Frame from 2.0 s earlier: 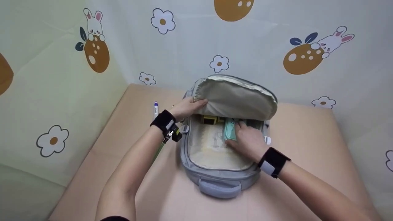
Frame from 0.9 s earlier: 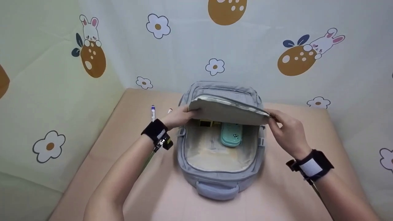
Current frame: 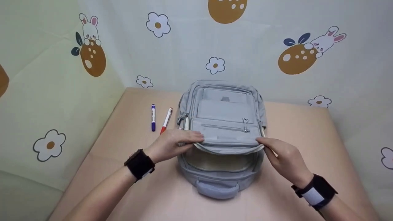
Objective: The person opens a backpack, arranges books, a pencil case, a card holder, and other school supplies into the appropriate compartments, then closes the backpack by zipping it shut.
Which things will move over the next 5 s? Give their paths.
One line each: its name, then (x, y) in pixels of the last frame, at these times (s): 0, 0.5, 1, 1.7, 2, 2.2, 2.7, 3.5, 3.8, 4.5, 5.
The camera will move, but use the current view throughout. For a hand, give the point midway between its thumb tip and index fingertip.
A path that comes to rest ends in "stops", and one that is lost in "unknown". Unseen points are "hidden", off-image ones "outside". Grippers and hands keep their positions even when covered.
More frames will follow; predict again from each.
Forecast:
left hand: (196, 144) (193, 157) (193, 163) (195, 161) (190, 132) (184, 120) (183, 118) (179, 124) (182, 124) (182, 124) (180, 133)
right hand: (259, 145) (252, 159) (249, 165) (245, 163) (227, 150) (209, 143) (191, 141) (191, 142) (191, 142) (193, 163) (193, 164)

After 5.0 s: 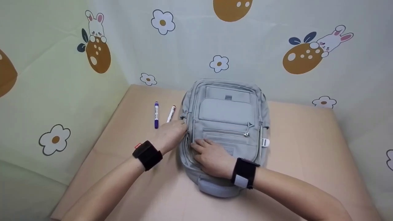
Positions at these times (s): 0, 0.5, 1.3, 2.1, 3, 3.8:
left hand: (183, 131) (183, 139) (182, 142) (183, 149) (184, 153) (191, 163)
right hand: (195, 161) (195, 164) (213, 161) (215, 162) (226, 164) (228, 165)

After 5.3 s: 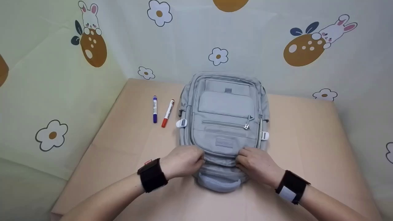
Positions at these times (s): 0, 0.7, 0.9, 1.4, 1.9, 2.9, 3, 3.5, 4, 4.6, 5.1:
left hand: (198, 163) (203, 167) (200, 163) (193, 156) (194, 154) (194, 154) (194, 154) (194, 154) (196, 155) (208, 161) (207, 162)
right hand: (234, 166) (234, 168) (234, 168) (234, 167) (216, 168) (221, 168) (227, 169) (227, 173) (223, 173) (227, 169) (249, 165)

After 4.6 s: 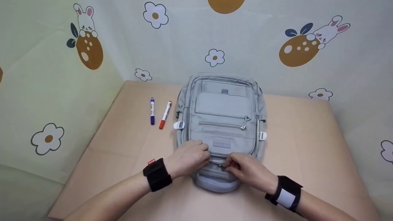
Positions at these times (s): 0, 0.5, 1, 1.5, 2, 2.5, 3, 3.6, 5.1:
left hand: (206, 162) (205, 163) (205, 163) (228, 166) (230, 163) (230, 164) (245, 164) (247, 161) (243, 162)
right hand: (225, 170) (246, 166) (244, 169) (246, 168) (250, 166) (261, 158) (261, 156) (261, 156) (261, 138)

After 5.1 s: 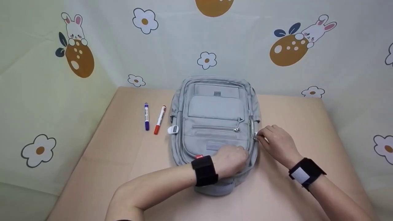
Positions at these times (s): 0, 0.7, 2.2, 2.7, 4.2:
left hand: (238, 164) (238, 163) (240, 162) (241, 149) (234, 146)
right hand: (256, 138) (255, 119) (247, 124) (250, 125) (252, 141)

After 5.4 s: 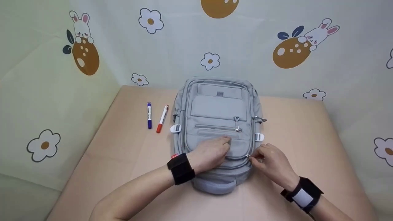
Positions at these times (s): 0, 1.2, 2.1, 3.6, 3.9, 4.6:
left hand: (224, 151) (201, 151) (201, 152) (187, 149) (188, 150) (190, 152)
right hand: (250, 160) (249, 162) (226, 167) (208, 167) (202, 166) (223, 160)

